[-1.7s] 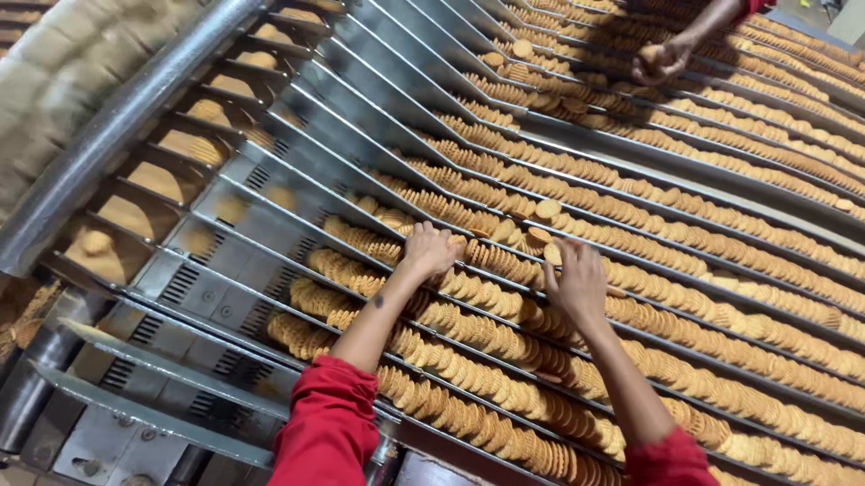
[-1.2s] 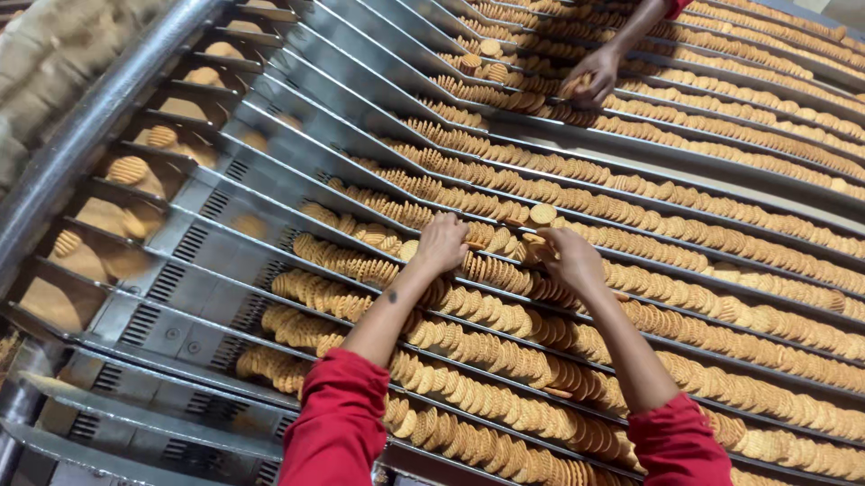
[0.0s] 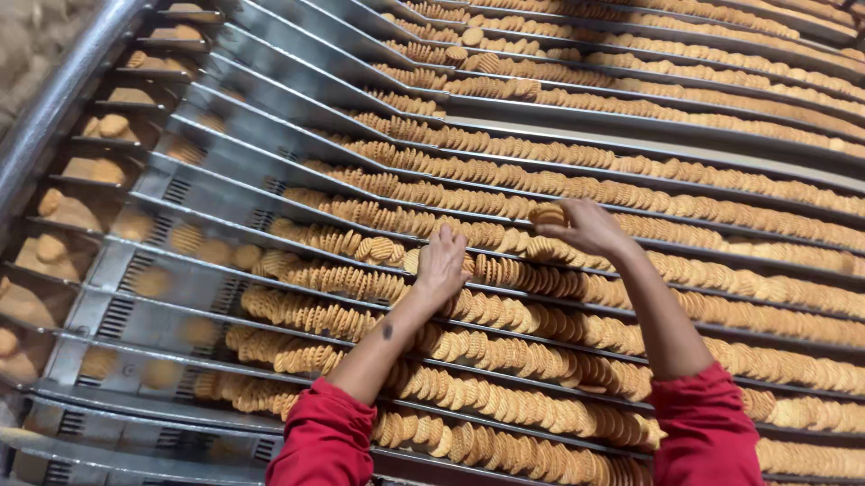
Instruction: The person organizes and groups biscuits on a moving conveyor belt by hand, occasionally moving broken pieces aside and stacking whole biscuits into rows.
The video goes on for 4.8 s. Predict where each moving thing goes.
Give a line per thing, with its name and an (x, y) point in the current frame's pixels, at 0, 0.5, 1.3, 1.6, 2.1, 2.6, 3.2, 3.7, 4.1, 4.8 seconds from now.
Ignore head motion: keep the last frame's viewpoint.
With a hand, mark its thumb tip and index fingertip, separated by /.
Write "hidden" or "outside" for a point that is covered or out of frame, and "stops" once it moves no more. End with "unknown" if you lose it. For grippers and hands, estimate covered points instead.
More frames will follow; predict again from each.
stack of round ridged biscuits: (547, 216) (551, 234) (651, 395) (652, 399) (603, 430) outside outside (597, 439) hidden hidden
small bunch of round biscuits: hidden (472, 255) (476, 258) (451, 366) (436, 481) hidden hidden hidden hidden hidden
small bunch of round biscuits: hidden hidden hidden hidden hidden hidden (569, 300) (569, 300) (569, 300) (596, 291)
left hand: (468, 276)/(451, 247) (474, 265)/(459, 253) (482, 262)/(471, 236) (453, 356)/(455, 338) (429, 464)/(440, 442) outside/(496, 450) (563, 441)/(572, 435) (563, 453)/(577, 431) (574, 340)/(574, 316) (571, 283)/(568, 273)
right hand: (538, 234)/(546, 221) (540, 250)/(552, 225) (656, 417)/(633, 356) (647, 420)/(641, 368) (599, 470)/(598, 397) outside outside/(611, 471) (576, 439)/(629, 429) (620, 386)/(661, 371) (638, 285)/(647, 292)

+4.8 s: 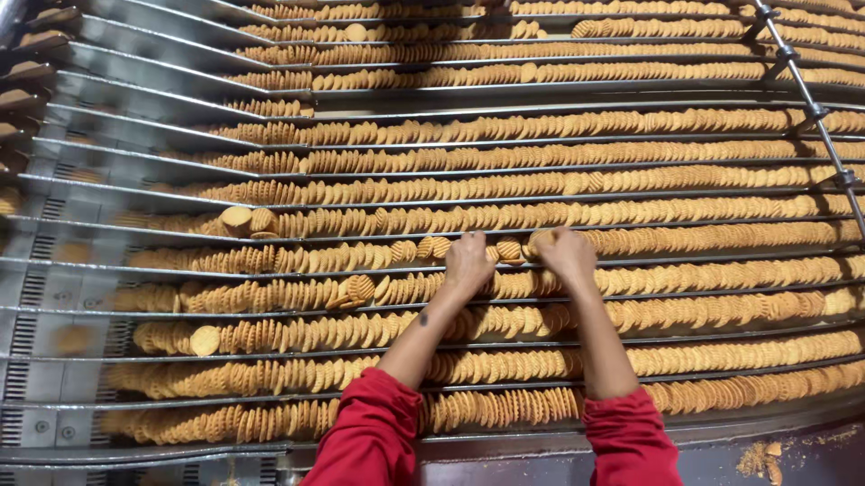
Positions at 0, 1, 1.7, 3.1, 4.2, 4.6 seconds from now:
small bunch of round biscuits: (489, 252) (456, 238) (489, 249) hidden hidden hidden
short stack of ridged biscuits: (539, 244) (525, 240) (526, 246) (602, 238) (564, 247) (570, 243)
left hand: (483, 251)/(478, 242) (455, 241)/(456, 221) (471, 242)/(472, 239) (482, 301)/(481, 290) (529, 253)/(542, 247) (534, 255)/(539, 246)
right hand: (547, 239)/(559, 244) (518, 243)/(542, 225) (515, 253)/(541, 234) (599, 237)/(641, 215) (562, 252)/(575, 236) (568, 245)/(571, 232)

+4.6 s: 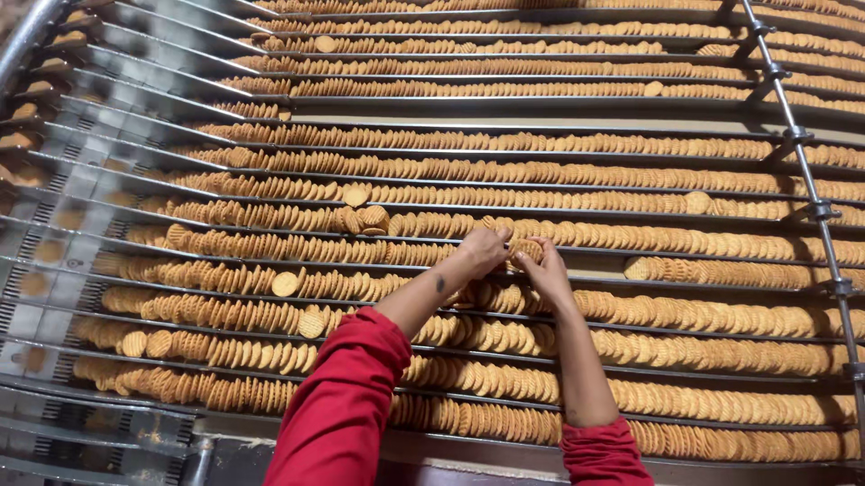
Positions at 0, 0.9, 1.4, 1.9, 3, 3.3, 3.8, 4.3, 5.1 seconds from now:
short stack of ridged biscuits: (524, 252) (526, 261) (518, 295) hidden hidden hidden hidden hidden hidden
handful of round golden biscuits: hidden hidden hidden (418, 333) (389, 461) (383, 314) (436, 286) (426, 286) (447, 320)
few round ridged biscuits: hidden hidden hidden hidden (452, 237) (452, 237) (492, 227) (499, 215) (527, 183)
left hand: (487, 262)/(494, 253) (500, 265)/(516, 254) (519, 310)/(516, 293) (432, 305)/(442, 304) (395, 430)/(409, 424) (403, 318)/(401, 311) (440, 309)/(424, 286) (434, 299)/(435, 273) (454, 330)/(447, 314)
right hand: (519, 255)/(528, 242) (533, 272)/(553, 245) (520, 311)/(531, 293) (536, 305)/(544, 301) (566, 303)/(582, 295) (587, 301)/(604, 301) (510, 234)/(519, 241) (529, 216)/(533, 220) (548, 199)/(551, 175)

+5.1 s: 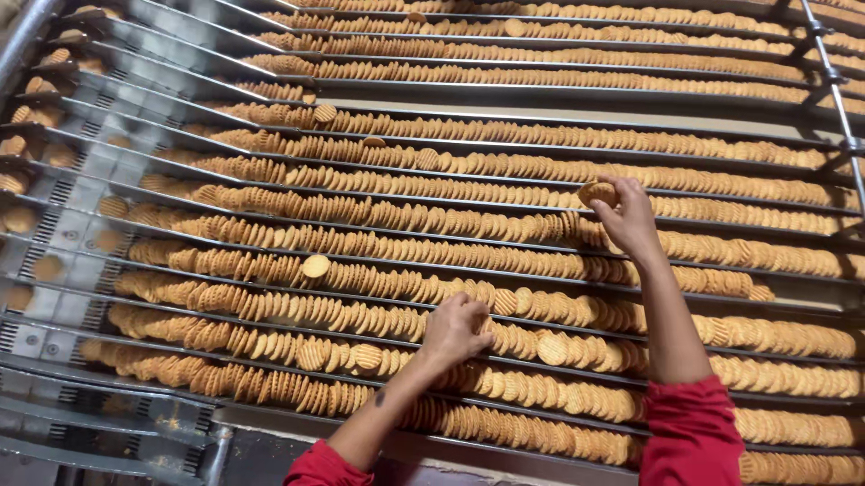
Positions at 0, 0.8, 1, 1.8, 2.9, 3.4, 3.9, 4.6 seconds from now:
handful of round golden biscuits: (484, 325) (428, 360) (440, 367) (432, 379) (442, 389) (440, 382) (540, 372) (592, 362)
few round ridged biscuits: (599, 194) (618, 235) (645, 231) (702, 239) (718, 250) (776, 237) hidden hidden
left hand: (491, 335)/(484, 319) (431, 348)/(433, 335) (441, 356)/(444, 343) (436, 367)/(441, 351) (445, 378)/(447, 362) (436, 368)/(445, 351) (544, 395)/(547, 363) (581, 355)/(577, 353)
right hand: (596, 204)/(600, 179) (604, 228)/(621, 208) (625, 231)/(647, 212) (671, 238)/(705, 221) (682, 251)/(701, 246) (742, 235)/(755, 234) (670, 315)/(676, 303) (779, 337)/(811, 334)

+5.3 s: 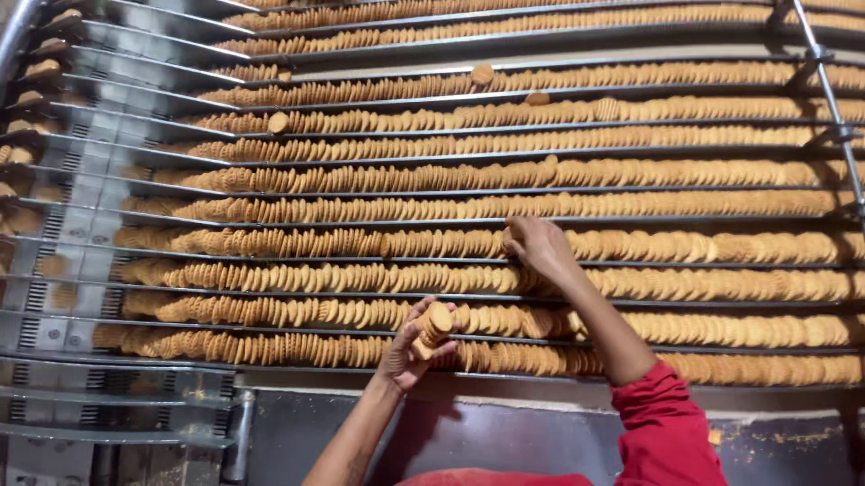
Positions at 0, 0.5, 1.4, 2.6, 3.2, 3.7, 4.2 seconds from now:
handful of round golden biscuits: (432, 328) (455, 333) (443, 346) (441, 337) (440, 327) (448, 325) (456, 323)
stack of golden ridged biscuits: (512, 240) (553, 323) (676, 244) (612, 105) (582, 65) (590, 70) (591, 121)
left hand: (416, 327)/(430, 302) (439, 313)/(459, 304) (435, 353)/(446, 324) (442, 330)/(462, 307) (427, 323)/(446, 300) unknown
right hand: (507, 241)/(511, 219) (548, 329)/(546, 304) (663, 259)/(666, 231) (617, 120)/(605, 88) (567, 83)/(581, 54) (574, 87)/(592, 52) (580, 127)/(584, 105)

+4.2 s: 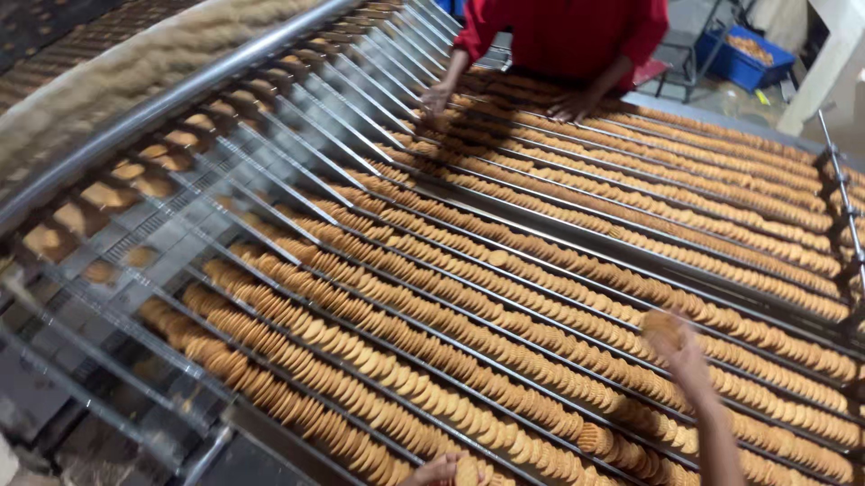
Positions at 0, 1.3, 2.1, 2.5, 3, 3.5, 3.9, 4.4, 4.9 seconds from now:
handful of round golden biscuits: (466, 472) outside outside outside outside (619, 481) outside hidden hidden
stack of golden ridged biscuits: (662, 331) outside outside hidden hidden hidden hidden hidden hidden
left hand: (446, 463)/(470, 445) outside outside outside/(550, 457) (626, 479)/(644, 476) (557, 462)/(567, 462) (540, 482)/(568, 485) outside outside
right hand: (650, 332)/(658, 314) outside outside outside outside (591, 472)/(652, 473) (598, 477)/outside (587, 473)/(639, 455) (691, 322)/(740, 325)

